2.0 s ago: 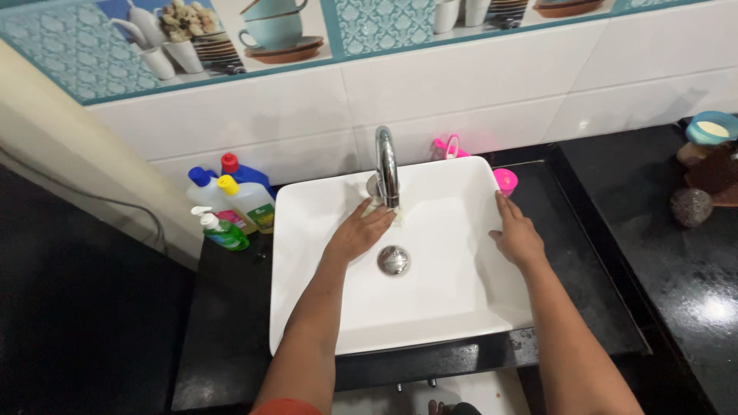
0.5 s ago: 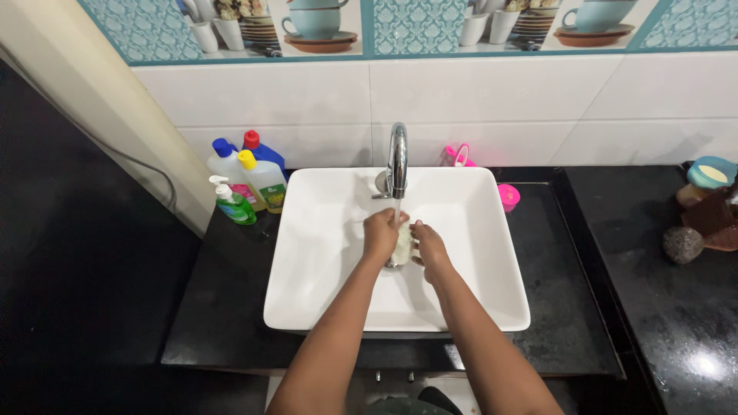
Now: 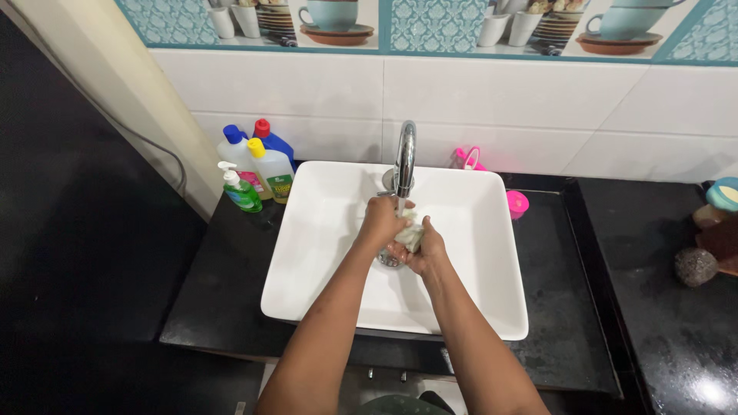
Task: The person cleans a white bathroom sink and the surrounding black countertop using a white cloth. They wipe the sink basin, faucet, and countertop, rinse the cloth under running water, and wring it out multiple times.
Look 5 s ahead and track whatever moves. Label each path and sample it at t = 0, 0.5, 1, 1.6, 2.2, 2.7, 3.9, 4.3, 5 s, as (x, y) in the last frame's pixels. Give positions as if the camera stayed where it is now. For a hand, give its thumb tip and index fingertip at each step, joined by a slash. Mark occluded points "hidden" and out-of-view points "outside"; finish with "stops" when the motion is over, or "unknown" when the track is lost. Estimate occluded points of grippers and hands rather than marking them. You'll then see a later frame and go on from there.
white cloth: (409, 233) (406, 234) (403, 234) (411, 230) (406, 237) (386, 240) (391, 241) (396, 231) (375, 227)
left hand: (411, 222)/(410, 207) (413, 223)/(400, 201) (416, 209)/(405, 207) (419, 205)/(408, 205) (406, 212)/(401, 209) (383, 216)/(383, 213) (417, 212)/(411, 210) (390, 189)/(393, 189) (363, 177)/(363, 174)
right hand: (428, 219)/(399, 222) (421, 219)/(395, 224) (417, 217)/(389, 223) (427, 218)/(401, 223) (413, 232)/(408, 220) (391, 215)/(406, 219) (412, 257)/(414, 236) (402, 266)/(406, 256) (396, 248)/(401, 238)

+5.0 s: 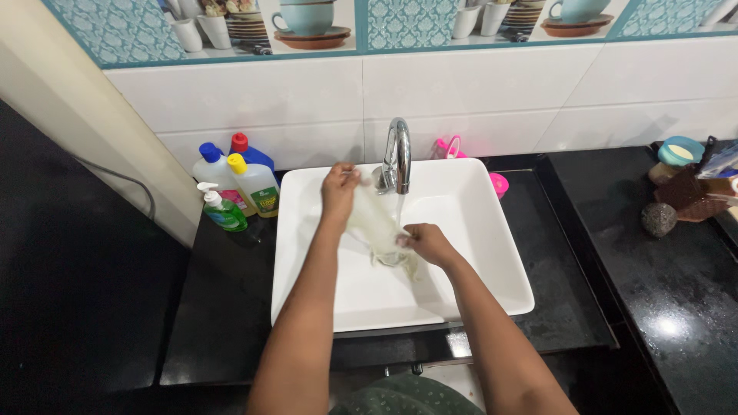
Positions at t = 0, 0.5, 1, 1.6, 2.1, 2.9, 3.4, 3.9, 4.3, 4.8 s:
white cloth: (376, 225) (393, 230) (417, 213) (413, 220) (408, 221) (311, 226) (377, 244) (384, 235) (390, 227) (397, 217)
left hand: (359, 176)/(358, 174) (405, 227)/(395, 208) (406, 225)/(407, 211) (416, 209)/(423, 196) (407, 226)/(402, 214) (291, 217)/(299, 209) (316, 227)/(325, 219) (394, 230)/(402, 226) (397, 214)/(402, 208) (347, 192)/(346, 195)
right hand: (399, 242)/(402, 232) (397, 195)/(394, 190) (439, 197)/(438, 187) (423, 211)/(395, 218) (422, 205)/(395, 217) (311, 219)/(302, 221) (374, 228)/(369, 231) (389, 196)/(383, 202) (384, 199)/(386, 210) (392, 212)/(390, 198)

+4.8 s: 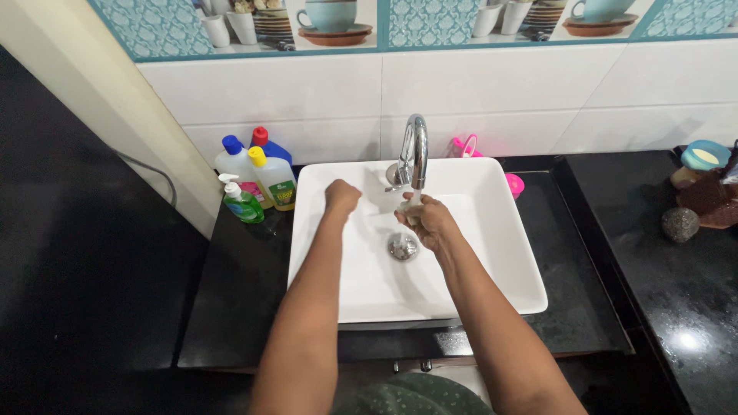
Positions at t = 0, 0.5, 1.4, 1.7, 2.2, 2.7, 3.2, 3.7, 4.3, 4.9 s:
white cloth: (412, 213) (451, 221) (527, 237) (511, 239) (488, 234) (414, 233) (402, 209) (415, 223) (429, 238) (405, 210)
left hand: (361, 189)/(360, 192) (393, 210)/(403, 215) (432, 208)/(442, 210) (418, 203)/(423, 207) (419, 192)/(425, 200) (397, 232)/(391, 236) (399, 212)/(410, 208) (455, 176)/(463, 178) (415, 204)/(414, 209) (356, 232)/(355, 238)
right hand: (407, 208)/(405, 195) (411, 186)/(405, 205) (533, 213)/(524, 224) (509, 232)/(507, 223) (479, 227)/(483, 223) (414, 218)/(410, 218) (408, 195)/(398, 194) (485, 156)/(475, 175) (426, 221)/(425, 223) (399, 198)/(396, 197)

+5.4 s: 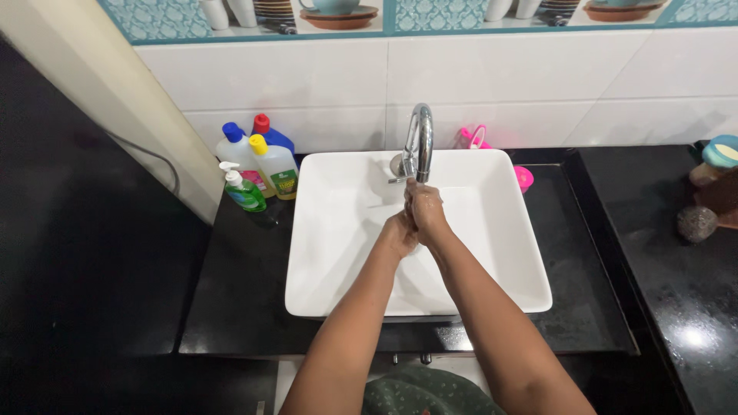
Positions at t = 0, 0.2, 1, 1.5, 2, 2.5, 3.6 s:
white cloth: hidden hidden hidden hidden hidden (471, 215) (494, 198)
left hand: (408, 210)/(421, 208) (416, 219)/(429, 219) (401, 183)/(403, 173) (442, 214)/(428, 212) (464, 204)/(447, 203) (479, 222)/(472, 204) (487, 204)/(482, 191)
right hand: (411, 179)/(409, 198) (410, 188)/(412, 205) (429, 198)/(421, 209) (409, 212)/(409, 220) (430, 198)/(429, 216) (475, 223)/(472, 208) (518, 176)/(517, 173)

